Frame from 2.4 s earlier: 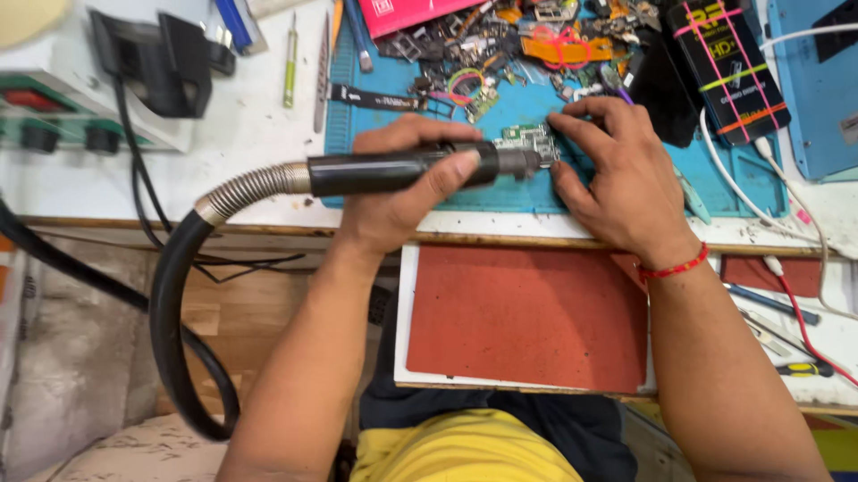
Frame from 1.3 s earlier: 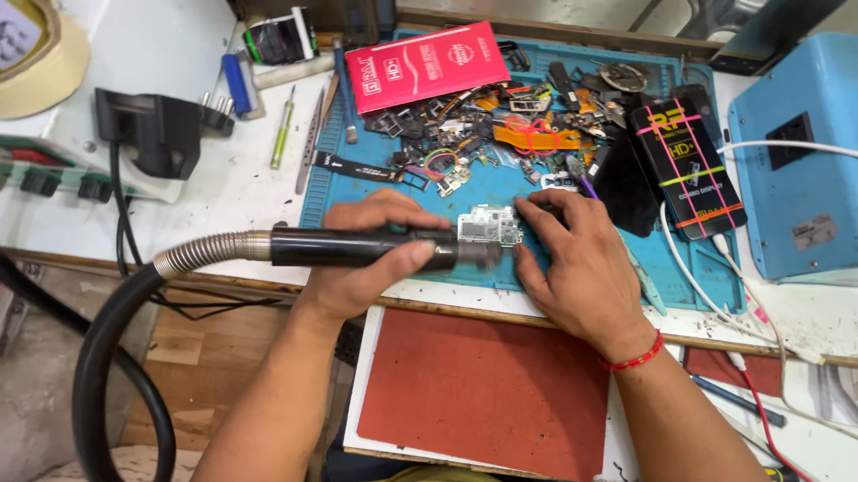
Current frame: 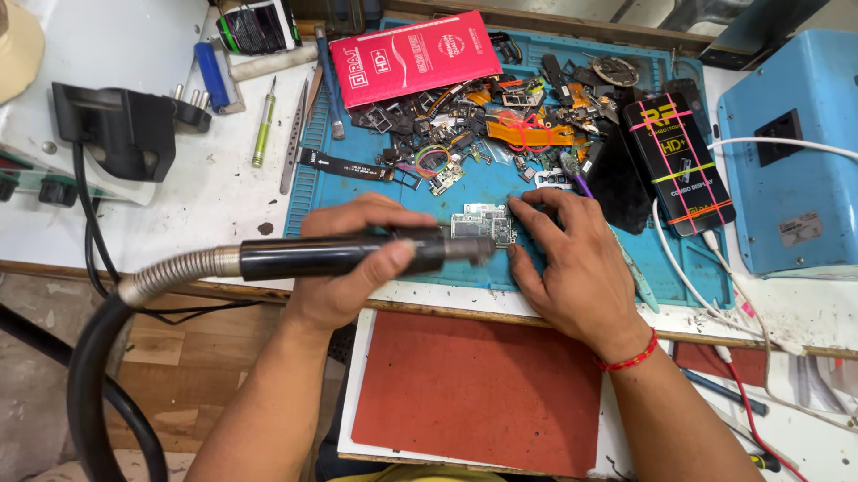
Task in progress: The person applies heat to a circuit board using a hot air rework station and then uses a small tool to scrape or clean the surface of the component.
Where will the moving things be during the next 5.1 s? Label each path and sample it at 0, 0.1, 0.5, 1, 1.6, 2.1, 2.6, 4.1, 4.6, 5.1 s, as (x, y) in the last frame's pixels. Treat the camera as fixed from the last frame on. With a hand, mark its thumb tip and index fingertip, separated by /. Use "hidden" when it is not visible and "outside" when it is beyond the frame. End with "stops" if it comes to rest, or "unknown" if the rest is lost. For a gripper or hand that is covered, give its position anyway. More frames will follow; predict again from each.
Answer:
black hot air gun with hose: (338, 256) (338, 240) (345, 281) (346, 264) (341, 257) (333, 262) (349, 274) (324, 263) (324, 265) (339, 274)
small green circuit board: (484, 226) (484, 225) (481, 243) (483, 227) (483, 230) (490, 235) (489, 237) (493, 237) stops
left hand: (406, 241)/(416, 218) (406, 224)/(411, 201) (413, 259)/(417, 236) (416, 243)/(420, 218) (415, 244)/(415, 221) (407, 250)/(410, 232) (422, 263)/(423, 232) (395, 244)/(400, 231) (398, 242)/(398, 223) (412, 255)/(412, 235)
right hand: (514, 251)/(513, 201) (514, 250)/(515, 201) (510, 268)/(507, 216) (508, 251)/(508, 198) (515, 250)/(509, 204) (502, 262)/(506, 206) (511, 263)/(513, 206) (512, 262)/(510, 212) (520, 259)/(511, 208) (522, 260)/(509, 207)

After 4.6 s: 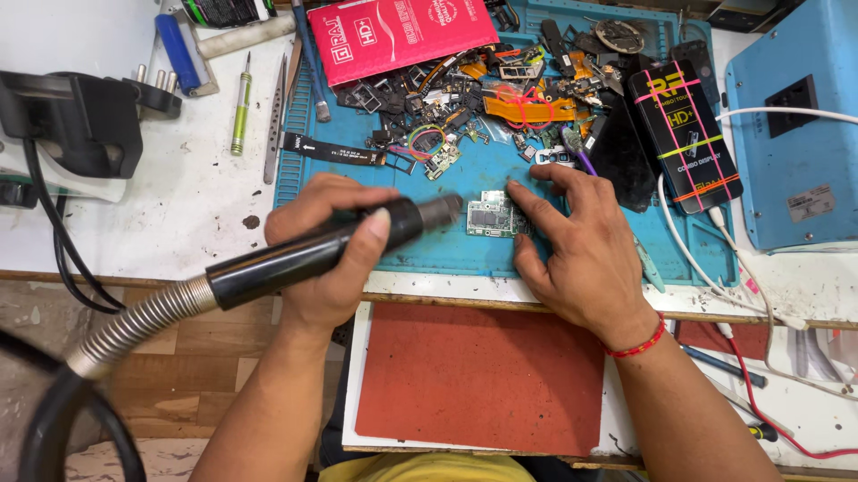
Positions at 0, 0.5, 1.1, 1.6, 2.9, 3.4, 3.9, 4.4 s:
black hot air gun with hose: (312, 254) (330, 263) (323, 252) (324, 246) (338, 274) (330, 270) (326, 269) (323, 267)
left hand: (392, 226)/(392, 205) (408, 240)/(407, 218) (399, 229)/(401, 206) (405, 230)/(403, 200) (415, 255)/(416, 223) (402, 242)/(398, 213) (395, 239)/(394, 209) (392, 237)/(394, 211)

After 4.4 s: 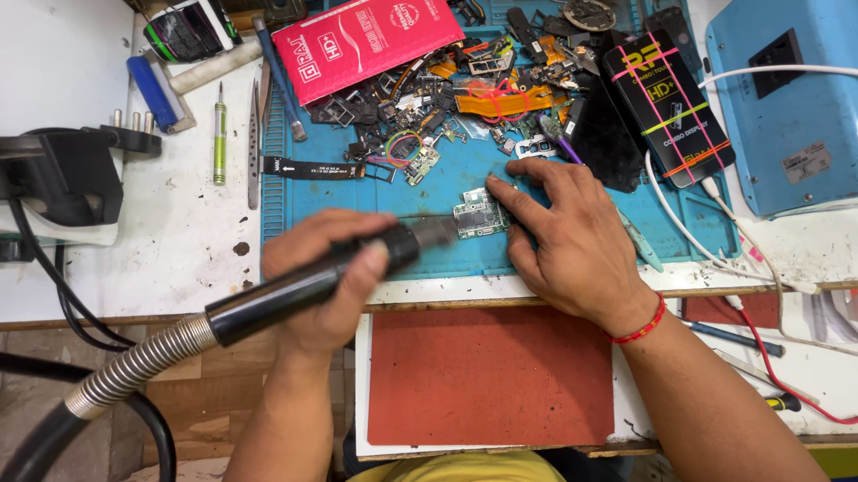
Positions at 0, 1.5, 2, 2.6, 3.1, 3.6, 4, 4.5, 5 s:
black hot air gun with hose: (314, 283) (325, 279) (325, 285) (319, 293) (311, 306) (304, 299) (341, 305) (354, 309) (346, 307)
left hand: (378, 245)/(378, 218) (385, 248)/(388, 225) (386, 243)/(385, 220) (379, 253)/(381, 226) (372, 266)/(369, 239) (369, 267)/(369, 238) (407, 276)/(401, 239) (423, 286)/(411, 242) (414, 281)/(404, 243)
right hand: (520, 231)/(493, 181) (525, 237)/(507, 186) (520, 235)/(499, 181) (519, 230)/(500, 176) (519, 239)/(499, 185) (522, 240)/(500, 185) (522, 241)/(501, 187) (517, 238)/(512, 173) (511, 238)/(513, 179)

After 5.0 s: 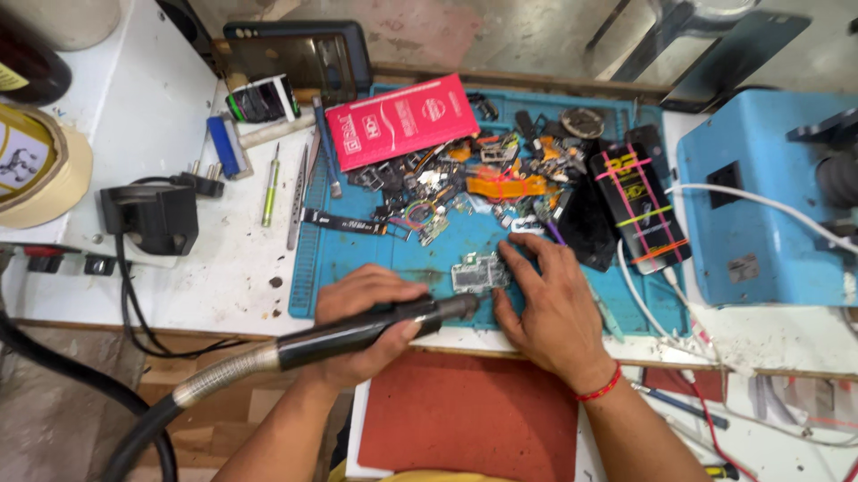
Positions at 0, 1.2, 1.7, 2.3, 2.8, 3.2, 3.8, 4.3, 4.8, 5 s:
black hot air gun with hose: (357, 332) (354, 321) (350, 320) (351, 312) (346, 311) (350, 321) (348, 309) stops
left hand: (414, 318)/(409, 286) (412, 307)/(408, 277) (409, 304)/(407, 275) (404, 294)/(400, 268) (404, 294)/(400, 268) (405, 309)/(410, 286) (408, 300)/(407, 271) (411, 301)/(408, 273) (406, 302)/(405, 272) (404, 297)/(402, 267)

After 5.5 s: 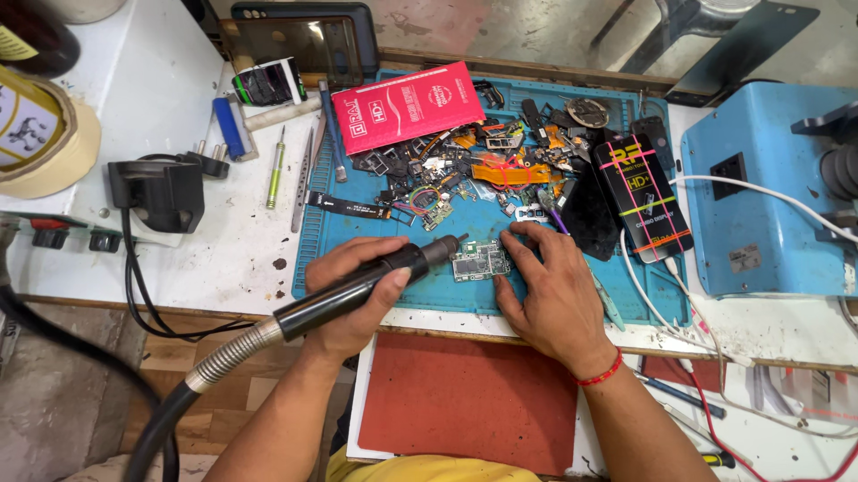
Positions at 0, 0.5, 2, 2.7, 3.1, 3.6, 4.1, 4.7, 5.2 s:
black hot air gun with hose: (351, 292) (358, 288) (365, 373) (88, 192) (121, 177) (138, 182) (159, 198) stops
small green circuit board: (480, 260) (480, 261) (475, 256) (475, 256) (475, 256) (475, 256) (475, 256) (497, 243) (482, 247)
purple and mint toothbrush: (582, 260) (582, 260) (582, 260) (582, 260) (582, 260) (582, 260) (582, 260) (515, 285) (508, 285)
left hand: (410, 283)/(406, 253) (422, 292)/(415, 246) (442, 348)/(418, 300) (82, 285)/(94, 249) (129, 258)/(144, 236) (141, 261)/(165, 248) (140, 280)/(195, 272) (472, 277)/(470, 255) (458, 278)/(459, 263)
right hand: (499, 280)/(505, 234) (499, 281)/(506, 233) (442, 337)/(415, 282) (465, 337)/(493, 286) (464, 338)/(485, 286) (465, 337)/(481, 288) (515, 313)/(529, 279) (524, 345)/(512, 284) (524, 328)/(500, 265)

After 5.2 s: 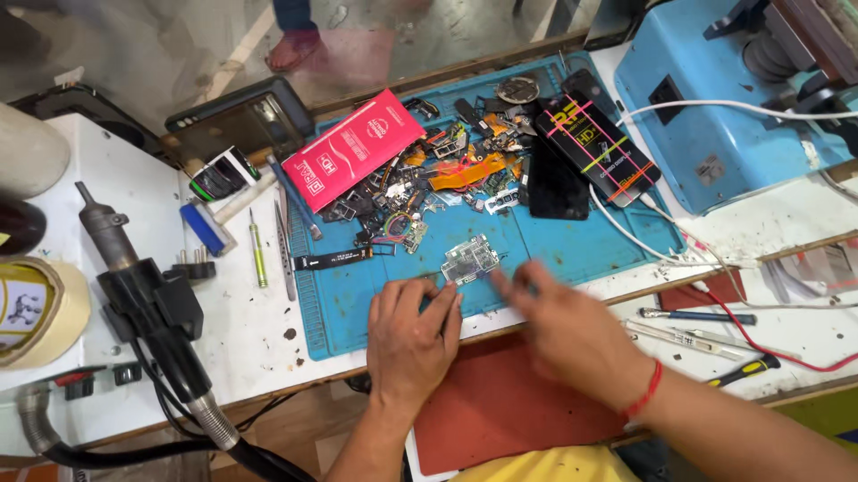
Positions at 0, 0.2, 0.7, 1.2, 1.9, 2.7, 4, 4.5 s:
purple and mint toothbrush: (507, 287) (497, 295) (510, 273) (518, 297) (511, 308) (529, 291) (531, 277) (517, 301)
left hand: (457, 298)/(453, 284) (457, 296)/(451, 281) (460, 304)/(452, 290) (470, 296)/(446, 243) (467, 290)/(449, 257) (472, 328)/(469, 307) (474, 315)/(465, 299) (467, 310)/(448, 279)
right hand: (536, 322)/(492, 271) (520, 331)/(484, 278) (529, 302)/(504, 256) (533, 332)/(497, 280) (530, 339)/(498, 297) (536, 306)/(516, 275) (541, 302)/(519, 264) (532, 332)/(503, 291)

